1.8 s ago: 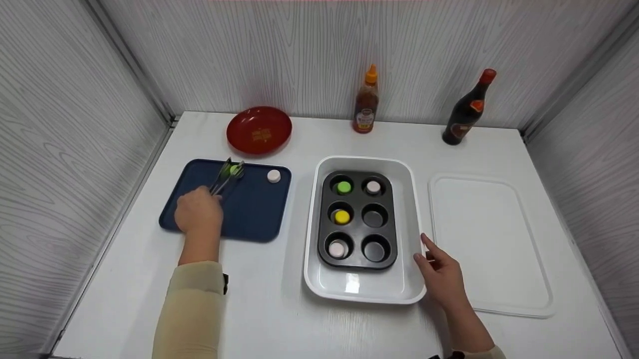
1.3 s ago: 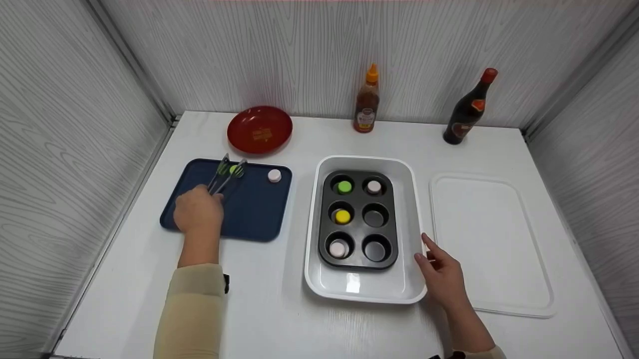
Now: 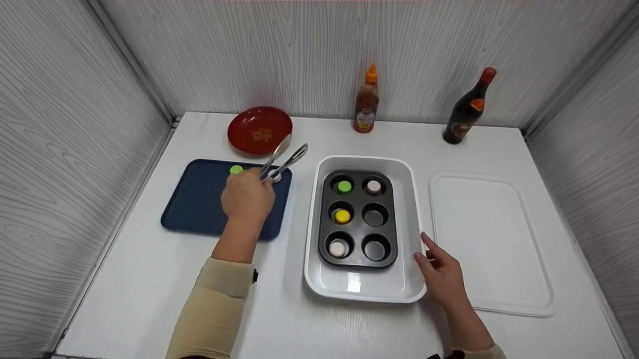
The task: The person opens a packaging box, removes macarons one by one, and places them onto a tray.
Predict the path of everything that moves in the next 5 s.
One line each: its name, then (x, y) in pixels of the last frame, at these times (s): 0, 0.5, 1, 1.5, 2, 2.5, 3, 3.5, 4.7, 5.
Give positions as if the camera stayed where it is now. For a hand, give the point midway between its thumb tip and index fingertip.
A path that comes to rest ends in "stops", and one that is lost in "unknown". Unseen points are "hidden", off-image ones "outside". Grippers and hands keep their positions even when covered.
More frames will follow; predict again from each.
metal tongs: (278, 164) (304, 167) (329, 172) (347, 182) (352, 186) (358, 188) (361, 187) (361, 186) (347, 166) (325, 156)
left hand: (261, 173) (287, 176) (309, 180) (325, 187) (331, 189) (337, 191) (340, 193) (339, 193) (326, 173) (306, 165)

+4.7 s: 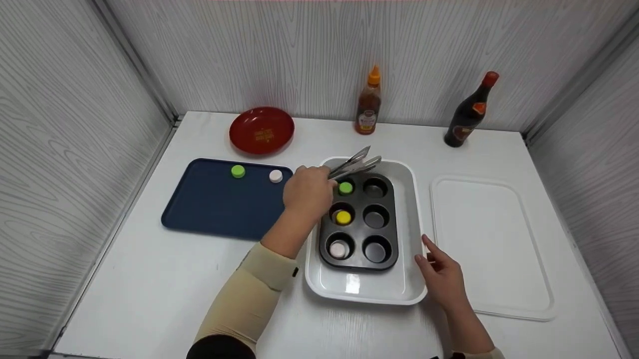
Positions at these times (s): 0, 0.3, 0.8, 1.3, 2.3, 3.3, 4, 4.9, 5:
metal tongs: (348, 168) (327, 157) (289, 147) (241, 142) (228, 198) (194, 179) (194, 186) (264, 188) (277, 195)
pale pink macaron: hidden hidden hidden (263, 136) (243, 183) hidden (205, 169) stops
left hand: (327, 174) (307, 166) (271, 154) (228, 152) (214, 206) (183, 189) (182, 195) (248, 196) (259, 204)

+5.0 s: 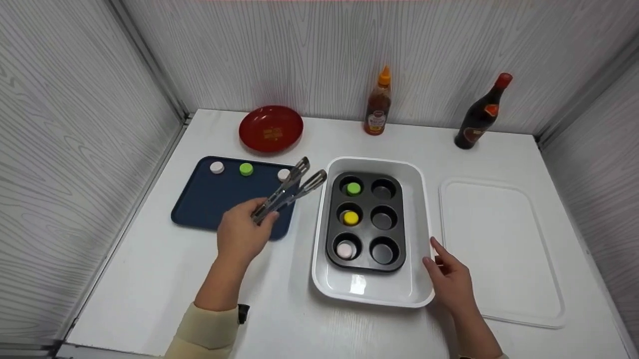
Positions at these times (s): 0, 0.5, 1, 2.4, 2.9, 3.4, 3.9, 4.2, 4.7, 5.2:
metal tongs: (286, 194) (318, 230) (321, 247) (320, 243) (286, 228) (256, 229) (252, 234) (251, 234) (287, 212) (325, 211)
pale pink macaron: (344, 250) (344, 250) (344, 250) (344, 237) (308, 217) (277, 215) (273, 223) stops
left hand: (267, 202) (294, 235) (301, 247) (297, 249) (264, 238) (235, 239) (233, 244) (233, 242) (265, 221) (303, 218)

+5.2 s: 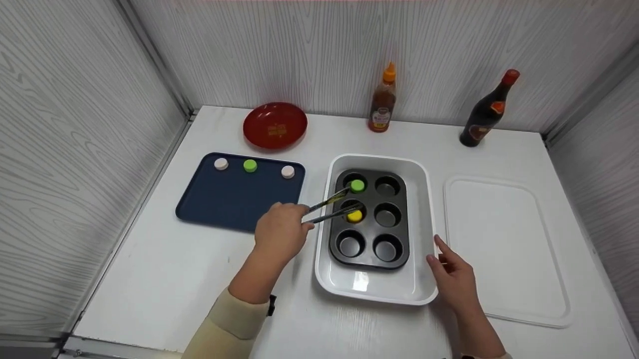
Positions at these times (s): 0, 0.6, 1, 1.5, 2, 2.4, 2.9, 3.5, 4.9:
metal tongs: (329, 208) (336, 214) (338, 213) (339, 211) (326, 205) (297, 202) (250, 205) (218, 223) (267, 188)
yellow macaron: (354, 215) (354, 215) (353, 212) (355, 207) (347, 197) (321, 187) (273, 184) (238, 201) hidden
left hand: (307, 214) (315, 220) (316, 220) (315, 219) (303, 213) (274, 211) (230, 218) (201, 236) (248, 199)

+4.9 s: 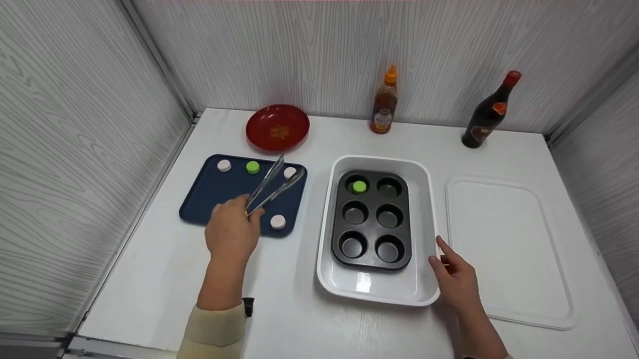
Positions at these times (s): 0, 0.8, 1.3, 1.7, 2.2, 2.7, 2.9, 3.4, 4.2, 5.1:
metal tongs: (270, 189) (341, 185) (346, 186) (345, 186) (343, 186) (334, 181) (326, 182) (299, 181) (224, 192) (184, 221)
green macaron: (359, 186) (359, 186) (358, 184) (357, 183) (359, 180) (354, 173) (347, 172) (322, 168) (244, 171) (200, 204)
left hand: (251, 200) (319, 192) (323, 191) (321, 190) (323, 192) (314, 190) (308, 189) (282, 189) (207, 202) (169, 233)

